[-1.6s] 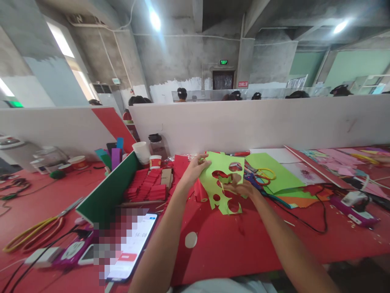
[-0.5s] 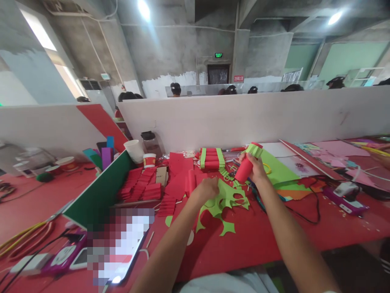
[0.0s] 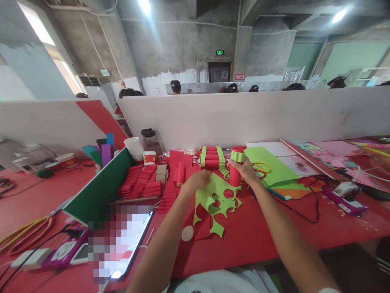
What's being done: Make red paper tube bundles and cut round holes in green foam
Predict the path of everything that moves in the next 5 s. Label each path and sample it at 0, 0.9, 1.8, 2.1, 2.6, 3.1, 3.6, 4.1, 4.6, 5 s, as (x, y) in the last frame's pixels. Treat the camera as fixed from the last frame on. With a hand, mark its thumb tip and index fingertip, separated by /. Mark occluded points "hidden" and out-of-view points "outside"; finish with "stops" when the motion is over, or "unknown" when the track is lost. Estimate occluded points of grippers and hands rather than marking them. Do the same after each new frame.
red paper tube with green band: (236, 168) (219, 176) (219, 177) (216, 176) (214, 176) (213, 180) (213, 182) (212, 178) (210, 177) (210, 175)
left hand: (209, 181)/(210, 180) (208, 188)/(206, 187) unknown
right hand: (229, 162)/(230, 162) (215, 186)/(212, 172) (217, 190)/(213, 177) (217, 193)/(211, 178) (216, 193)/(211, 179) (220, 190)/(218, 184) (220, 195)/(219, 189) (220, 184)/(218, 183) (219, 184)/(214, 181) (208, 189)/(206, 181)

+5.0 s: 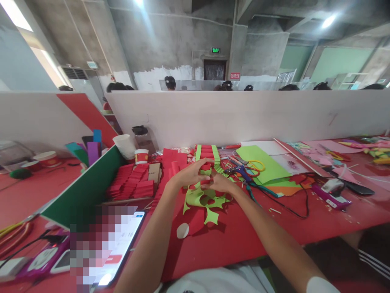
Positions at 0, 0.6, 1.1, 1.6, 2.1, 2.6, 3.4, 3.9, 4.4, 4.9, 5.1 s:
blue hot glue gun: (241, 170) (241, 170) (241, 170) (241, 170) (240, 169) (240, 169) (249, 156) (247, 162) (252, 160) (249, 166) (248, 166)
left hand: (209, 178)/(215, 163) (208, 174)/(213, 158) (210, 183)/(210, 177) (218, 183)/(216, 179) (217, 181)/(213, 180) (218, 182)/(213, 181) (217, 179)/(213, 180) stops
right hand: (203, 188)/(201, 180) (203, 186)/(204, 180) (206, 190)/(205, 186) (207, 190)/(204, 180) (232, 170)/(232, 167) (243, 178)/(244, 174) (251, 163)/(254, 161) (248, 167)/(252, 165) (253, 166)/(254, 164) (251, 172)/(252, 170) (250, 169)/(253, 168)

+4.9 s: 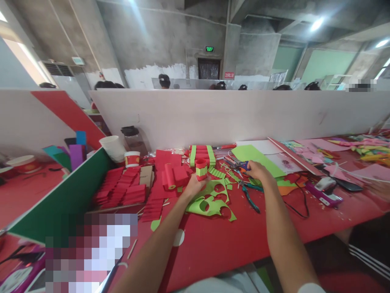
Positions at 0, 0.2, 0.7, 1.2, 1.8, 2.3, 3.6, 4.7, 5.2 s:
dark gray pen: hidden hidden hidden hidden hidden hidden (206, 161) (209, 160) (223, 174)
left hand: (211, 178)/(207, 180) (212, 179)/(208, 180) (211, 177)/(206, 172) (211, 176)/(206, 175) (212, 174)/(206, 169) (211, 175)/(206, 172) (206, 184)/(204, 177) (209, 186)/(206, 180) (211, 186)/(208, 180)
right hand: (247, 173)/(248, 170) (245, 170)/(248, 168) (227, 160)/(229, 159) (221, 161)/(221, 158) (225, 159)/(224, 158) (226, 162)/(226, 159) (201, 166)/(200, 168) (205, 168)/(203, 168) (216, 163)/(213, 161)

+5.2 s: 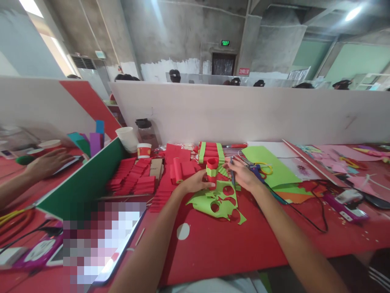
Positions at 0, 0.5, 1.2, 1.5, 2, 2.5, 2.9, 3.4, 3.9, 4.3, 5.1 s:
dark gray pen: (233, 174) (223, 180) (227, 178) (227, 179) (225, 181) (225, 181) (225, 182) (225, 183) (225, 183) (223, 187) (219, 191)
right hand: (226, 162)/(223, 160) (220, 178)/(216, 176) (220, 183)/(220, 185) (220, 182)/(219, 186) (219, 184)/(217, 186) (220, 185)/(220, 189) (220, 185)/(218, 187) (220, 186)/(218, 190) (220, 187)/(219, 188) (218, 190)/(216, 190) (215, 193)/(210, 192)

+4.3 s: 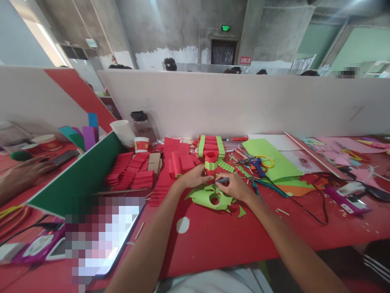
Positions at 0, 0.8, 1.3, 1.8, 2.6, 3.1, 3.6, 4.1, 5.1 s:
red paper tube with green band: (211, 164) (211, 164) (211, 164) (211, 165) (211, 164) (211, 164) (210, 165) (208, 169) (207, 183)
dark gray pen: (222, 181) (219, 185) (215, 192) (214, 193) (220, 185) (229, 170) (223, 168) (225, 168) (225, 173)
left hand: (216, 179)/(216, 176) (214, 179)/(213, 176) (213, 178)/(209, 177) (213, 178)/(210, 176) (213, 178)/(210, 176) (214, 178)/(213, 175) (214, 176)/(210, 178) (214, 173)/(212, 173) (205, 182)/(212, 172)
right hand: (218, 184)/(216, 184) (214, 187)/(210, 186) (213, 192)/(210, 191) (213, 192)/(207, 189) (214, 185)/(215, 189) (223, 171)/(220, 170) (219, 169)/(215, 167) (219, 167)/(218, 171) (220, 175)/(219, 173)

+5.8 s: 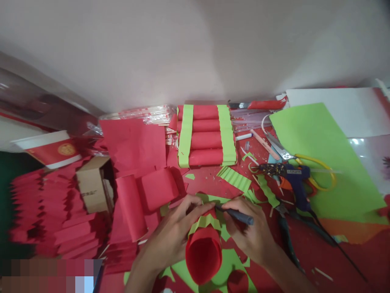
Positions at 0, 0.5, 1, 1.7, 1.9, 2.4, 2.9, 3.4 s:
red paper tube with green band: (204, 244) (206, 246) (207, 244) (211, 244) (213, 243) (218, 234) (211, 236) (202, 244)
dark gray pen: (236, 214) (235, 210) (235, 209) (234, 206) (235, 206) (244, 239) (219, 246) (221, 242)
left hand: (204, 231)/(214, 206) (206, 232)/(216, 206) (203, 229)/(216, 205) (199, 229)/(215, 203) (197, 230)/(216, 202) (203, 234)/(216, 207) (202, 237)/(212, 216) (172, 236)/(189, 206)
right hand: (225, 215)/(223, 212) (225, 211)/(223, 209) (224, 210)/(223, 208) (222, 208)/(220, 206) (225, 208)/(221, 202) outside/(227, 221) (193, 251)/(190, 238) (192, 244)/(196, 233)

